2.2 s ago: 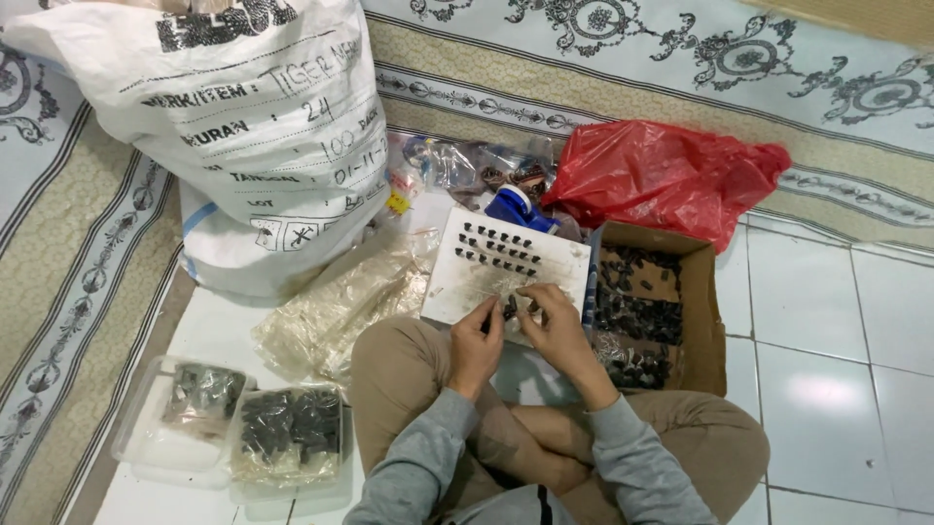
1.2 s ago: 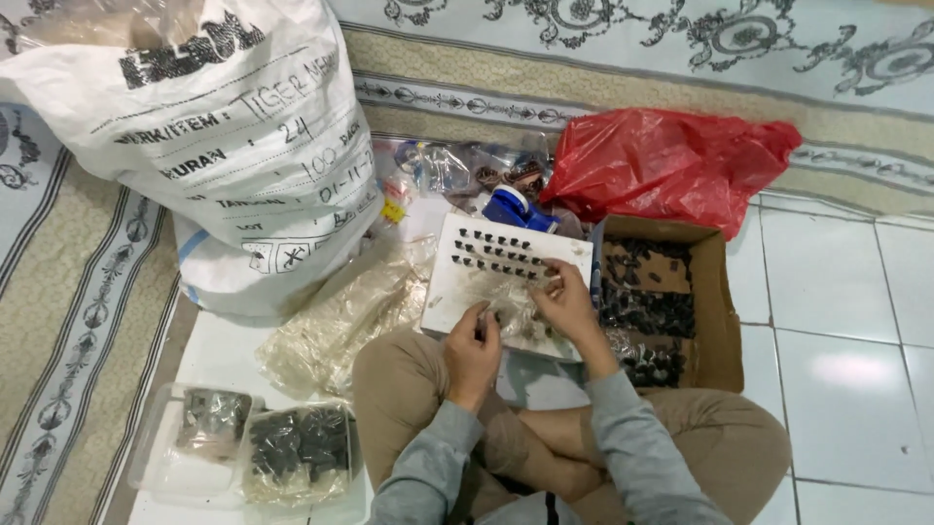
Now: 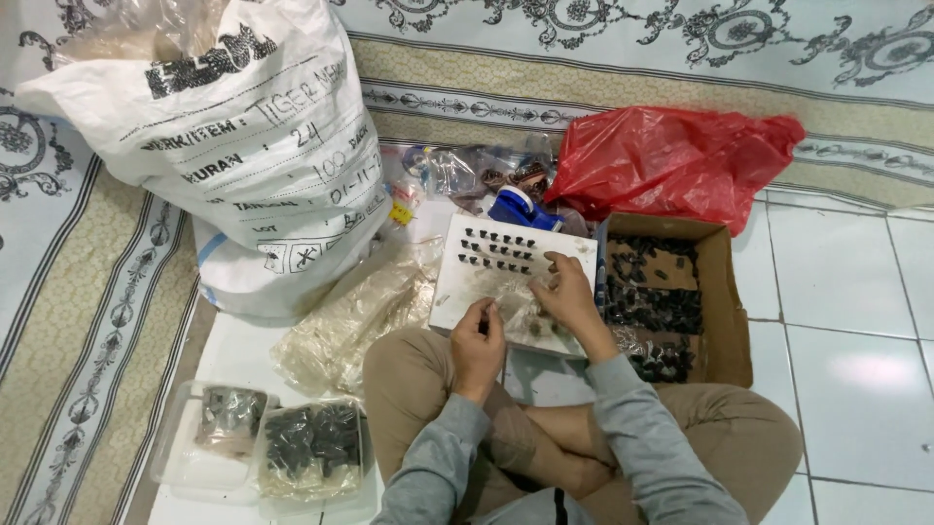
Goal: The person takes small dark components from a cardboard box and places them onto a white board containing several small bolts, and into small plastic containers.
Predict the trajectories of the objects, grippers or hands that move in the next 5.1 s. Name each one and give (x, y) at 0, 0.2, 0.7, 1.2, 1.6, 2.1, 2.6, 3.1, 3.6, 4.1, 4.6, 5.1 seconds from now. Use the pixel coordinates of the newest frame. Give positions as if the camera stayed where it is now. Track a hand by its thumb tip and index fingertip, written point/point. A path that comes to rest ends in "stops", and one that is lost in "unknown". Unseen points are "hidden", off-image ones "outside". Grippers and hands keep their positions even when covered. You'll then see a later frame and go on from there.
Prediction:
right hand: (533, 281)/(547, 253) (523, 277)/(530, 243) (524, 285)/(524, 272) (538, 275)/(534, 263) (524, 247)/(518, 233) (509, 293)/(503, 283) (527, 284)/(519, 275) (512, 265)/(515, 249) (502, 304)/(498, 288) (527, 280)/(530, 265) (503, 263)/(503, 249) (500, 299)/(493, 283)

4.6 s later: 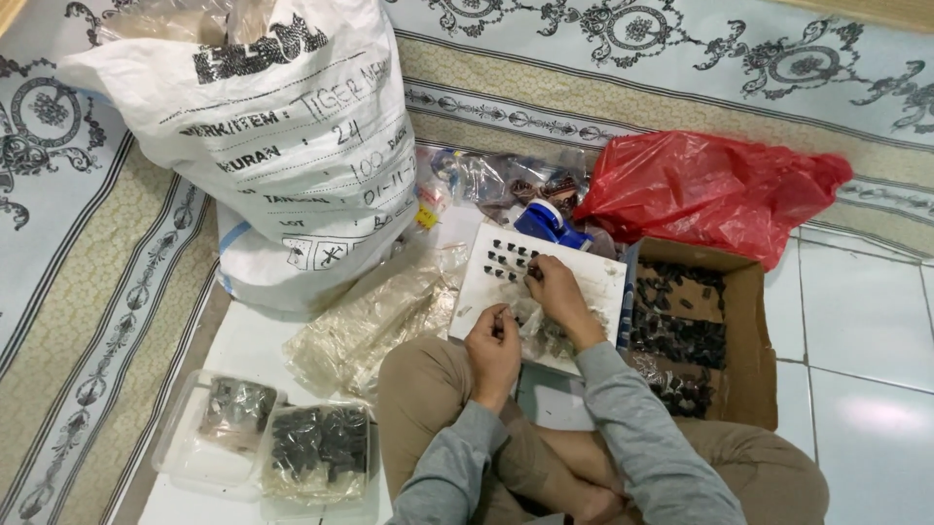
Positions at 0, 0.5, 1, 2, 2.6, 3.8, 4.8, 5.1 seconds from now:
left hand: (504, 313)/(508, 307) (506, 311)/(511, 306) (509, 314)/(511, 309) (512, 312)/(515, 307) (520, 315)/(522, 312) (512, 316)/(517, 309) (510, 313)/(517, 306) (529, 316)/(517, 309)
right hand: (528, 279)/(529, 265) (526, 319)/(520, 301) (534, 303)/(533, 291) (536, 258)/(537, 246) (535, 324)/(526, 316) (516, 280)/(513, 272) (546, 311)/(550, 291) (535, 319)/(535, 310)

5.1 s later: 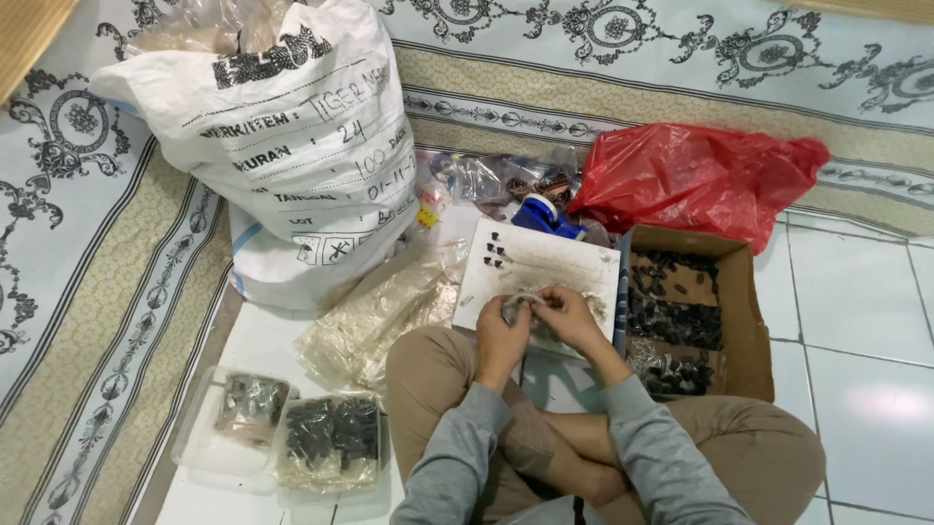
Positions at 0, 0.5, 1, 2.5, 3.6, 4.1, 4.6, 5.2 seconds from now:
small black component: (495, 235) (495, 235) (495, 235) (495, 235) (495, 235) (495, 235) (489, 244) (532, 298)
left hand: (526, 301)/(514, 296) (511, 308)/(505, 293) (511, 305)/(516, 309) (507, 300)/(511, 299) (511, 301)/(515, 297) (498, 306)/(502, 298) (501, 307)/(504, 297) (510, 302)/(515, 305)
right hand: (533, 308)/(533, 300) (539, 309)/(535, 293) (525, 270)/(527, 257) (525, 315)/(514, 303) (521, 312)/(531, 294) (537, 304)/(536, 285) (497, 257)/(485, 237) (534, 304)/(532, 290)

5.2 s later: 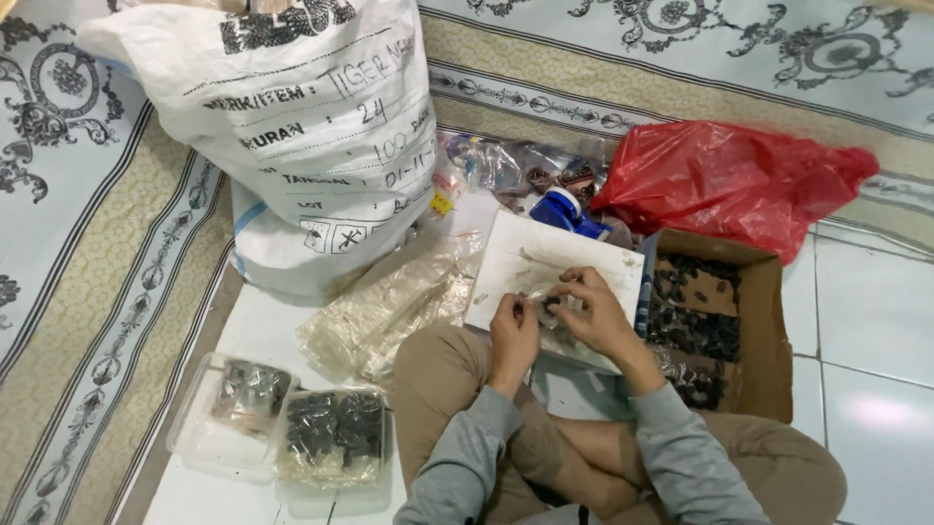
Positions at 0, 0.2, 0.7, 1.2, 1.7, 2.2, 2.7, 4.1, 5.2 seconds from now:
small clear plastic bag: (543, 315) (545, 317) (576, 330) (593, 291) (578, 293) (570, 293) (574, 296) (575, 307) (573, 318)
left hand: (527, 303)/(531, 306) (530, 306)/(535, 312) (588, 358)/(588, 322) (592, 288)/(609, 268) (581, 304)/(571, 288) (556, 322)/(562, 317) (565, 337)/(564, 330) (579, 353)/(575, 322) (558, 358)/(543, 320)
right hand: (553, 308)/(552, 293) (554, 320)/(552, 305) (580, 328)/(579, 317) (593, 273)/(587, 260) (587, 332)/(588, 301) (587, 333)/(589, 327) (590, 338)/(591, 328) (591, 365)/(593, 361) (596, 370)/(585, 343)

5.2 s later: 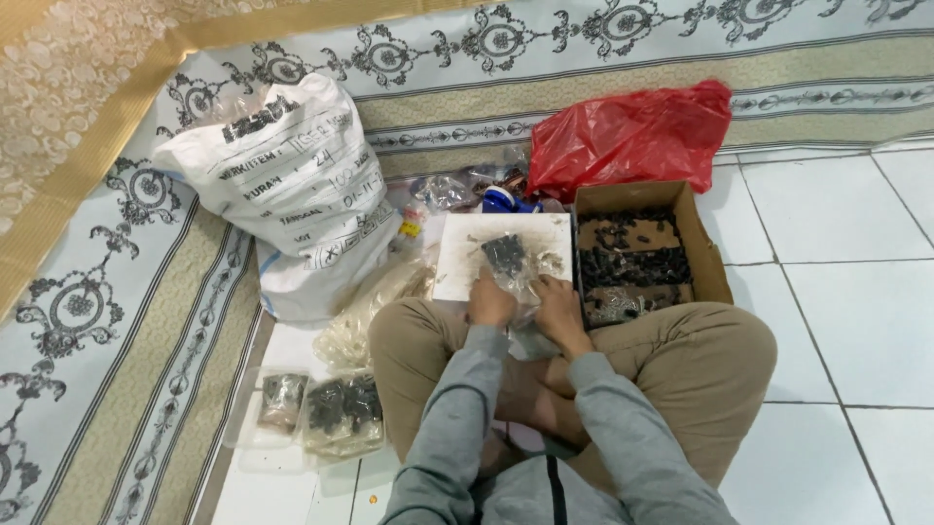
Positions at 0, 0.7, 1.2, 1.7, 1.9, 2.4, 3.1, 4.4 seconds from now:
small clear plastic bag: (508, 262) (507, 256) (509, 251) (495, 244) (500, 251) (490, 243) (484, 248) (478, 241)
left hand: (501, 295)/(485, 271) (500, 244)/(488, 229) (500, 245)/(492, 224) (465, 237)/(450, 208) (485, 258)/(486, 226) (507, 290)/(494, 243) (499, 297)/(503, 283) (501, 272)/(493, 256)
right hand: (541, 301)/(529, 284) (544, 286)/(534, 266) (544, 284)/(533, 260) (534, 274)/(535, 254) (535, 272)/(529, 261) (535, 284)/(525, 269) (520, 283)/(514, 281) (502, 254)/(505, 247)

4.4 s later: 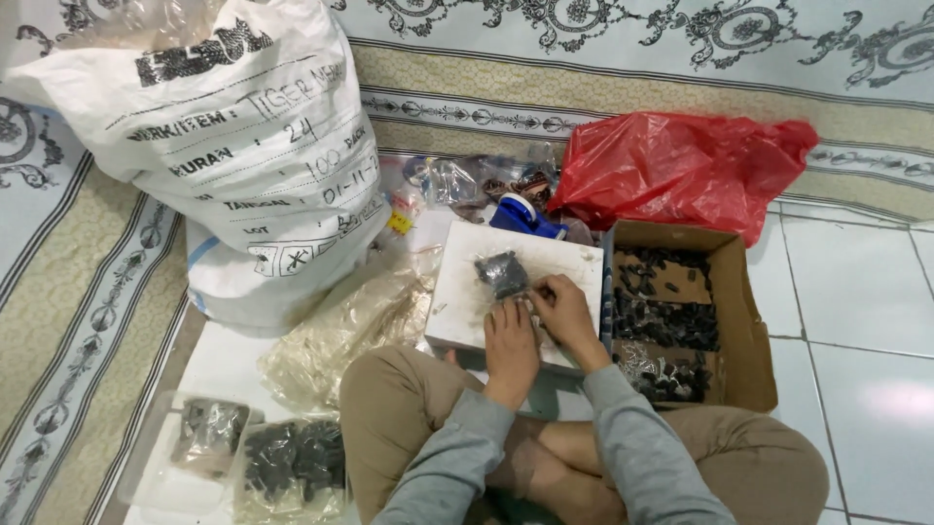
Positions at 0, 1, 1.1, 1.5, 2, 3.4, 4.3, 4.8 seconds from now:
small clear plastic bag: (504, 277) (500, 278) (500, 277) (501, 278) (500, 278) (502, 279) (540, 319) (335, 424)
left hand: (531, 328)/(523, 306) (540, 332)/(524, 299) (540, 333)/(525, 298) (539, 336)/(524, 298) (539, 337)/(523, 299) (516, 320)/(518, 312) (516, 320)/(506, 310) (336, 476)/(260, 456)
right hand: (530, 297)/(533, 288) (548, 226)/(550, 228) (551, 222)/(552, 226) (556, 225)/(559, 224) (565, 240)/(573, 233) (539, 293)/(545, 288) (559, 311)/(579, 296) (363, 379)/(347, 354)

